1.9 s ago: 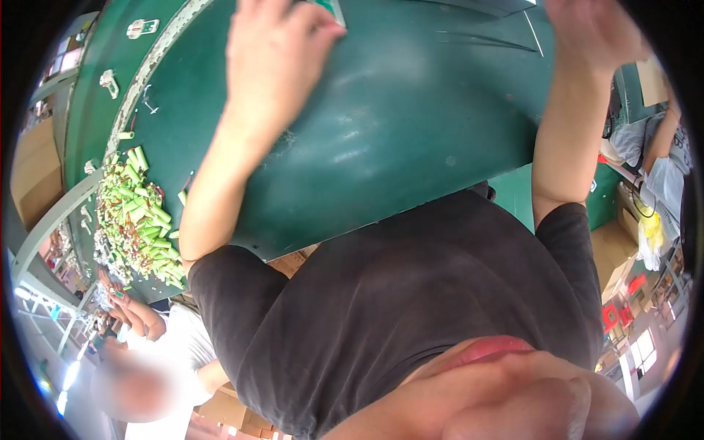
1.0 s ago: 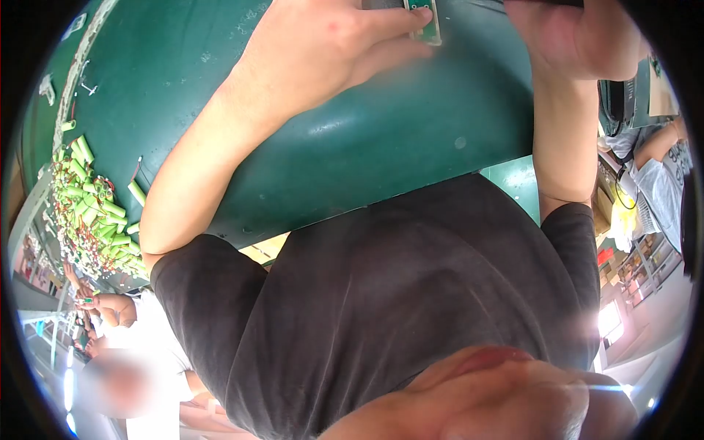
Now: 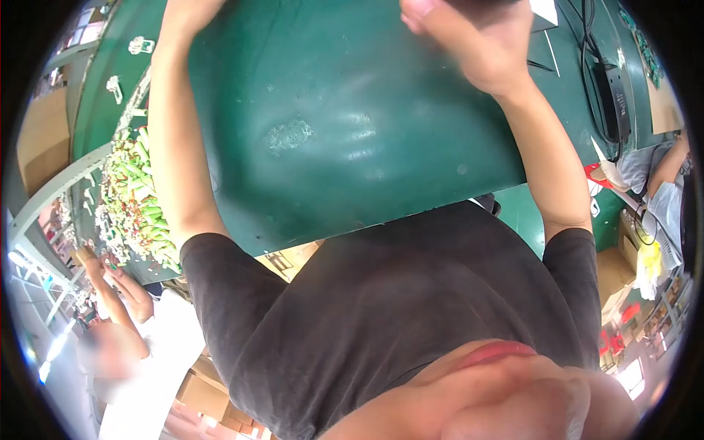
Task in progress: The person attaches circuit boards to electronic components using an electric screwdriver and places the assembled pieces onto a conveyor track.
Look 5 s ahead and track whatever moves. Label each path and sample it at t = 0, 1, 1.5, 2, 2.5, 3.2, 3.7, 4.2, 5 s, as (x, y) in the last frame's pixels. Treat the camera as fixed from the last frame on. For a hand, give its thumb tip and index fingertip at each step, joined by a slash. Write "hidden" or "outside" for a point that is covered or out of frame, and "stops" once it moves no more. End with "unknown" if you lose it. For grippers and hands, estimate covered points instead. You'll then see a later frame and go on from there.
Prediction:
black electric screwdriver: (482, 9) (544, 4) (477, 26) (461, 28) (531, 18) (629, 38) (558, 0) (474, 31) (475, 36)
white housing with green circuit board: hidden (414, 42) (425, 59) (425, 60) hidden hidden hidden hidden hidden
white housing with green circuit board: hidden hidden hidden hidden hidden hidden (411, 34) (419, 60) (419, 66)
left hand: outside (417, 65)/(415, 53) (415, 80)/(415, 56) (412, 81)/(415, 56) (366, 15)/outside outside (418, 79)/(410, 54) (419, 92)/(415, 75) (421, 92)/(418, 73)

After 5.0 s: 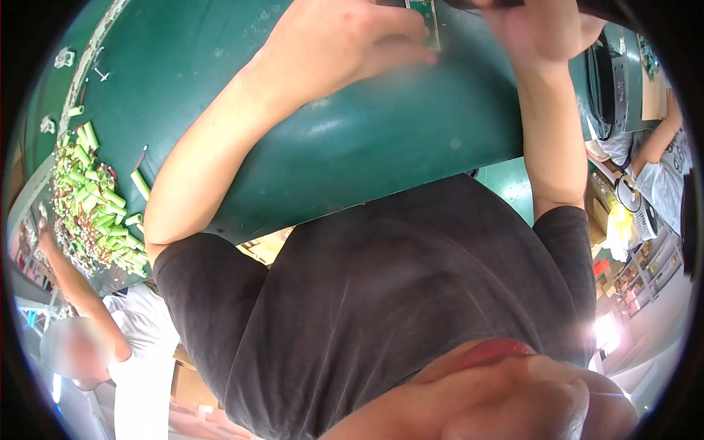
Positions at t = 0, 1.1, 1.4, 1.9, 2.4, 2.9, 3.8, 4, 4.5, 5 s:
black electric screwdriver: (544, 4) hidden hidden hidden hidden hidden hidden hidden hidden (588, 19)
white housing with green circuit board: hidden hidden hidden hidden hidden hidden hidden hidden outside (410, 6)

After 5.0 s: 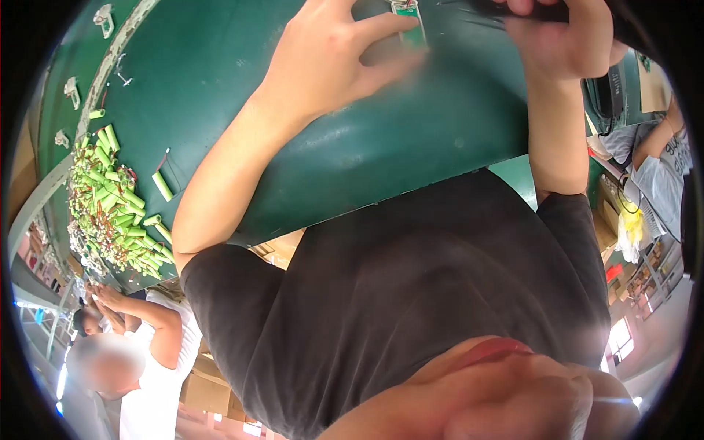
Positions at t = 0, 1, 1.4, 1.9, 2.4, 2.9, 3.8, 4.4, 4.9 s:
black electric screwdriver: (550, 11) (473, 2) outside outside hidden (581, 2) (502, 0) outside (606, 175)
white housing with green circuit board: (408, 19) (415, 32) (409, 13) hidden hidden hidden hidden hidden hidden
white housing with green circuit board: hidden hidden hidden hidden hidden outside (418, 29) (414, 19) hidden

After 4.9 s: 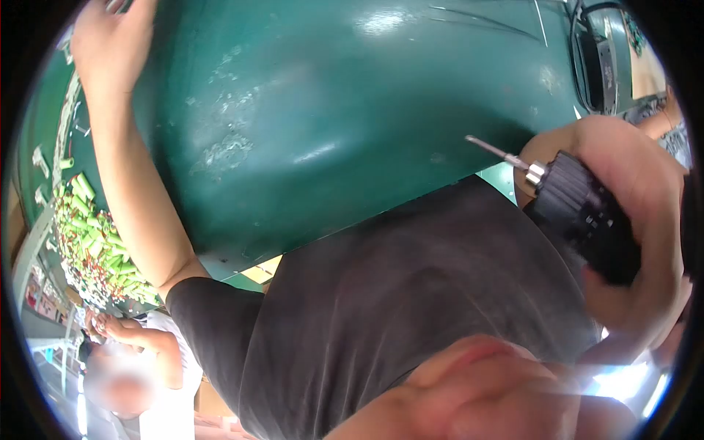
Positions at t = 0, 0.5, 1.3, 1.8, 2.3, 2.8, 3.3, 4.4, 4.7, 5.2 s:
black electric screwdriver: (594, 225) (581, 258) (593, 260) (588, 155) hidden (603, 8) hidden (568, 1) (565, 13) (459, 18)
white housing with green circuit board: hidden hidden hidden hidden hidden hidden hidden outside (357, 27) (366, 42)
right hand: (651, 308)/(646, 338) (615, 321)/(614, 346) (619, 324)/(620, 346) (627, 282)/(642, 290) outside outside outside unknown

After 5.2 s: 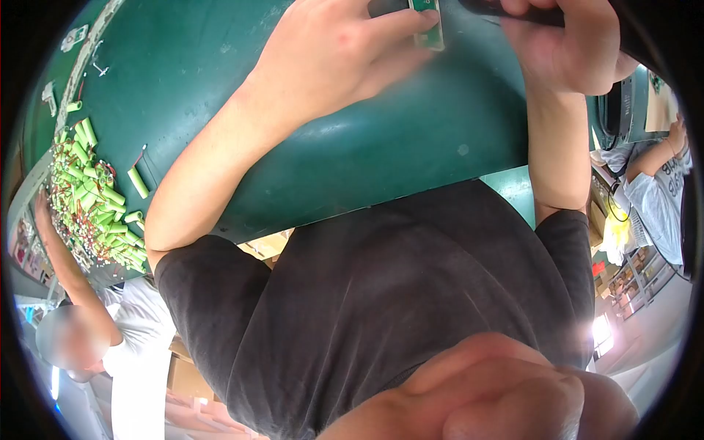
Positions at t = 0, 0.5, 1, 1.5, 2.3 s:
black electric screwdriver: (544, 14) (594, 12) outside (601, 15) hidden

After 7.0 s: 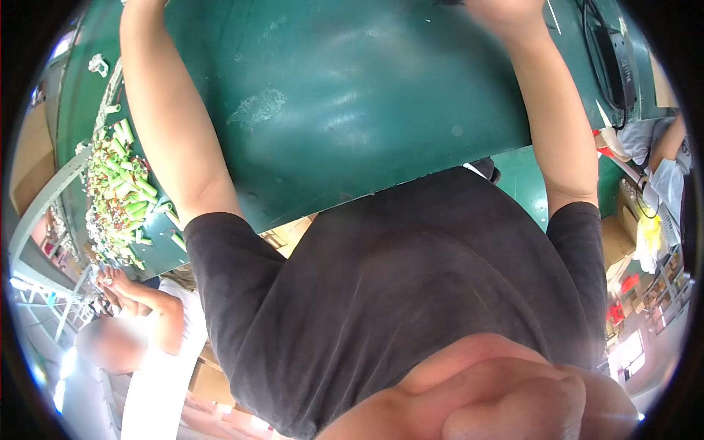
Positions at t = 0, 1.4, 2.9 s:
left hand: outside (406, 37)/(400, 30) (401, 17)/(406, 8)

